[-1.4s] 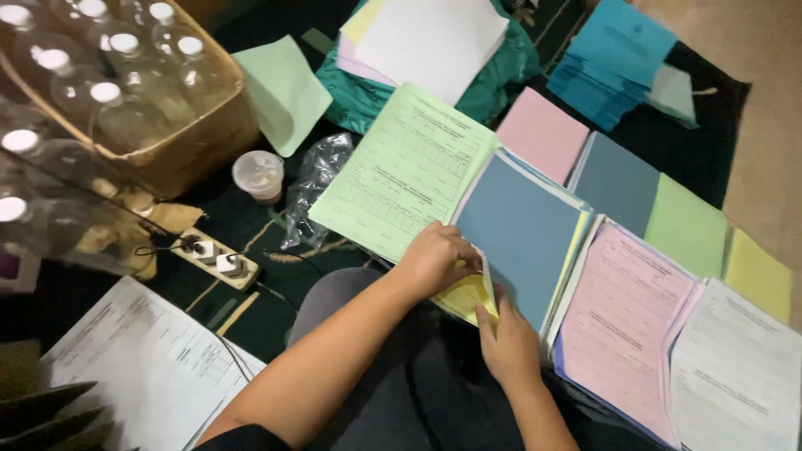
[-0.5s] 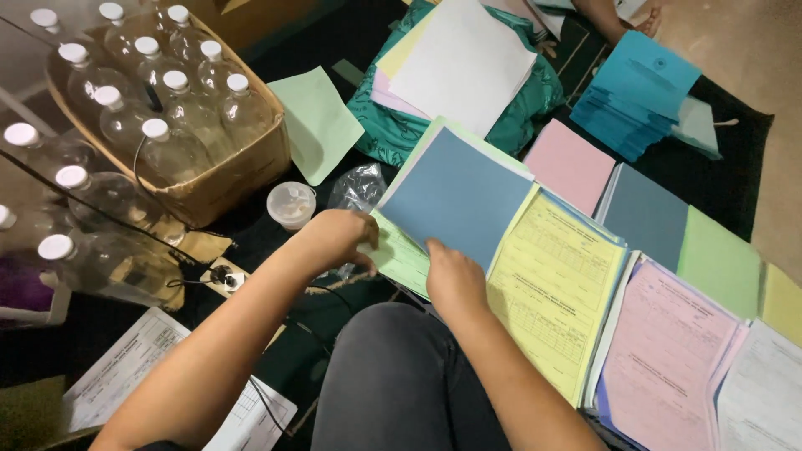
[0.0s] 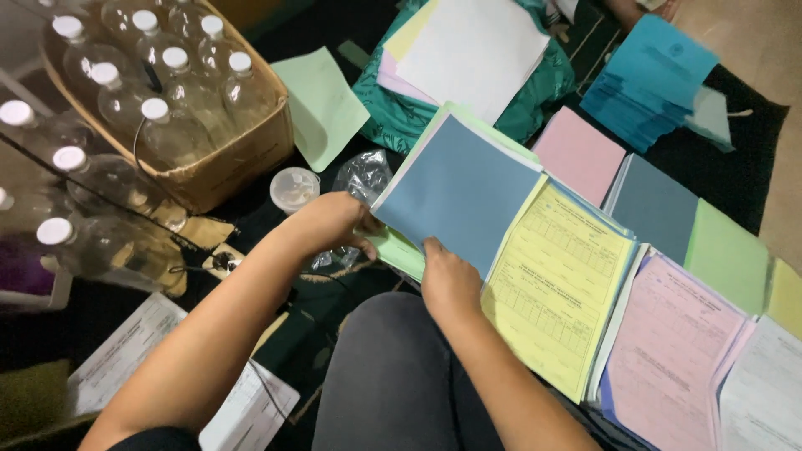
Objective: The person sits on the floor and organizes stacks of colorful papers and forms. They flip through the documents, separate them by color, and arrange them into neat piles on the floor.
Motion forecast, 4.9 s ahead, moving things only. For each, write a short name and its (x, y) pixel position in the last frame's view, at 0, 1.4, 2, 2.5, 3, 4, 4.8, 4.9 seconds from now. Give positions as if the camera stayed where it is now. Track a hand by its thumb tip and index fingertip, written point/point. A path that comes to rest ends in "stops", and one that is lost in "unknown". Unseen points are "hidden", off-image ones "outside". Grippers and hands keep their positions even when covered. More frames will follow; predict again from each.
bundle of colored forms with blue top sheet: (459, 198) outside outside outside outside outside (691, 354) (689, 358)
left hand: (374, 262)/(373, 235) outside outside outside outside outside (614, 428)/(602, 405) (613, 424)/(600, 404)
right hand: (442, 263)/(433, 245) outside outside outside outside outside outside/(671, 409) outside/(669, 413)

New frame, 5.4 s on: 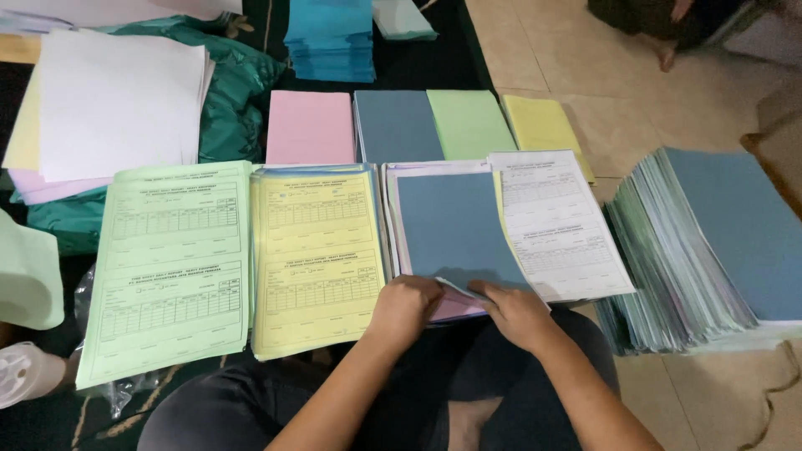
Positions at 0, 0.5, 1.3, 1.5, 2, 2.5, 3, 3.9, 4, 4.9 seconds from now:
bundle of colored forms with blue top sheet: (456, 231) (458, 232) (453, 234) (459, 219) (458, 231) (324, 223) (316, 254) (338, 251) (336, 251) (163, 277)
left hand: (437, 295)/(430, 305) (410, 281)/(416, 275) (316, 361)/(308, 321) (322, 353)/(314, 317) (305, 360)/(300, 328) (291, 350)/(297, 339) (293, 338)/(295, 329) (158, 355)/(145, 344) (154, 386)/(134, 362) (95, 370)/(108, 361)
right hand: (485, 301)/(475, 288) (479, 293)/(474, 289) (485, 299)/(485, 299) (499, 286)/(503, 286) (511, 279)/(513, 288) (369, 294)/(340, 277) (317, 339)/(330, 309) (369, 298)/(384, 303) (373, 286)/(391, 293) (163, 370)/(177, 335)

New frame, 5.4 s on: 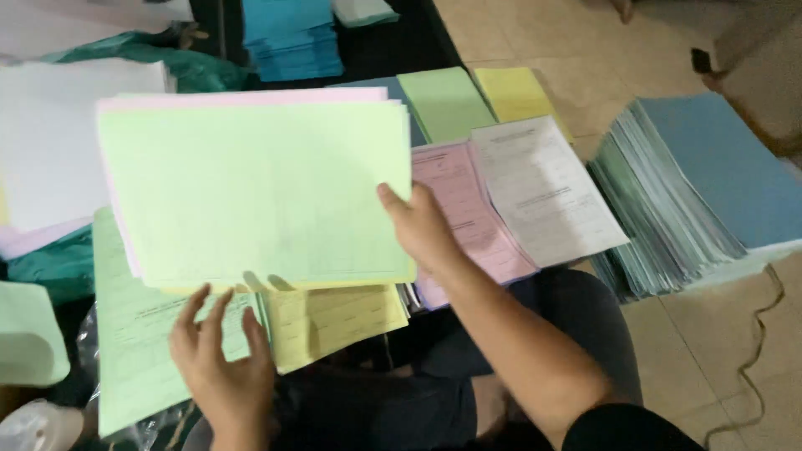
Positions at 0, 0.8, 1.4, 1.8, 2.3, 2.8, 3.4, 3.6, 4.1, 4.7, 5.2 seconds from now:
bundle of colored forms with blue top sheet: (257, 190) (535, 167) (536, 167) (521, 155) (418, 211) stops
left hand: (249, 318)/(232, 295) (535, 259)/(507, 247) (535, 222)/(535, 228) (430, 296)/(405, 286) (417, 296)/(410, 297) (401, 289)/(407, 294) (404, 288)/(408, 296) (406, 289)/(410, 296) (404, 288)/(409, 294) (406, 288)/(410, 293) (414, 290)/(411, 291)
right hand: (384, 188)/(379, 196) (566, 220)/(546, 211) (551, 233)/(541, 221) (580, 193)/(577, 182) (467, 263)/(439, 259) (454, 265)/(447, 257) (458, 268)/(448, 256) (459, 271)/(448, 257) (461, 270)/(453, 256) stops

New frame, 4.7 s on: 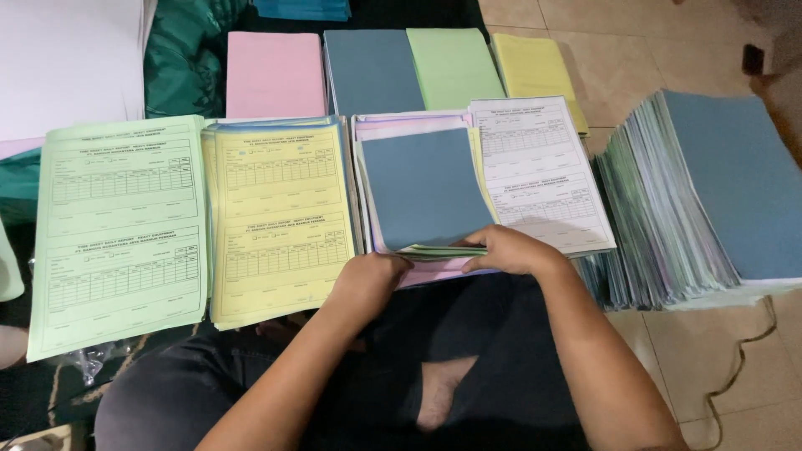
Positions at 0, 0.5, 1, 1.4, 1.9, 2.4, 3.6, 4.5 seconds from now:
bundle of colored forms with blue top sheet: (424, 190) (425, 190) (425, 189) (427, 192) (428, 191) (437, 186) (282, 209) (297, 188)
left hand: (394, 273)/(398, 281) (402, 278)/(400, 278) (411, 281)/(403, 273) (409, 257)/(412, 254) (404, 257)/(405, 240) (276, 298)/(270, 283) (260, 301)/(267, 298) (108, 313)/(93, 293)
right hand: (461, 273)/(459, 251) (463, 271)/(462, 251) (459, 268)/(460, 249) (454, 267)/(455, 252) (461, 264)/(453, 246) (489, 242)/(496, 245) (321, 285)/(305, 266) (347, 191)/(365, 190)

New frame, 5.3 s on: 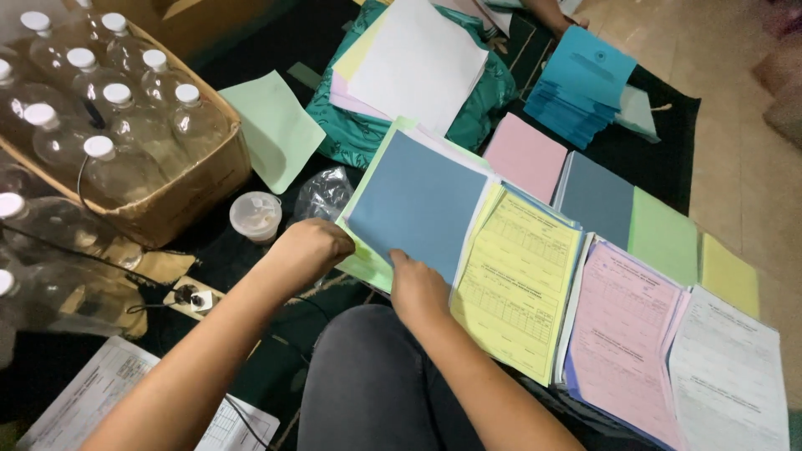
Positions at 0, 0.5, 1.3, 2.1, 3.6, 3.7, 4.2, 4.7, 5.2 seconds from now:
bundle of colored forms with blue top sheet: (420, 204) (431, 203) outside (766, 408) (639, 338) (634, 337) (657, 321) (504, 257) (507, 255)
left hand: (347, 252)/(346, 254) (377, 222)/(385, 194) outside/(677, 438) (721, 449)/outside (590, 367)/(584, 374) (602, 366)/(601, 370) (444, 315)/(442, 294) (432, 334)/(443, 304) (438, 329)/(439, 321)
right hand: (401, 273)/(398, 254) (435, 228)/(437, 247) outside outside/(719, 448) (620, 399)/(611, 392) (606, 393)/(601, 392) (692, 374)/(699, 359) (496, 328)/(479, 306) (492, 318)/(488, 314)

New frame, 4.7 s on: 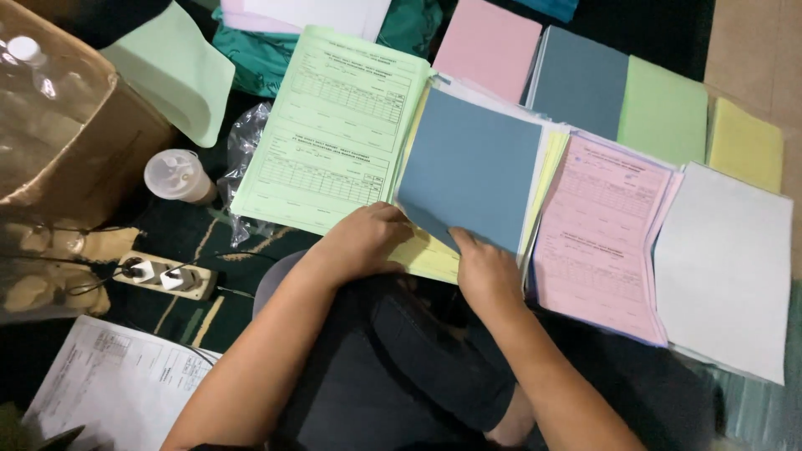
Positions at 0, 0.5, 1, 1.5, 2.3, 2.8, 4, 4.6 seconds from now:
bundle of colored forms with blue top sheet: (472, 173) (474, 171) (476, 174) (481, 171) (477, 174) (469, 182) (512, 188) (343, 115)
left hand: (397, 269)/(406, 236) (401, 264)/(402, 255) (404, 259)/(407, 255) (401, 258)/(395, 258) (411, 259)/(408, 255) (402, 252)/(404, 251) (322, 216)/(315, 189) (280, 193)/(283, 194)
right hand: (470, 253)/(451, 231) (462, 244)/(462, 239) (462, 248)/(464, 244) (460, 246)/(463, 238) (461, 254)/(460, 234) (451, 267)/(448, 238) (540, 230)/(552, 220) (317, 203)/(335, 182)

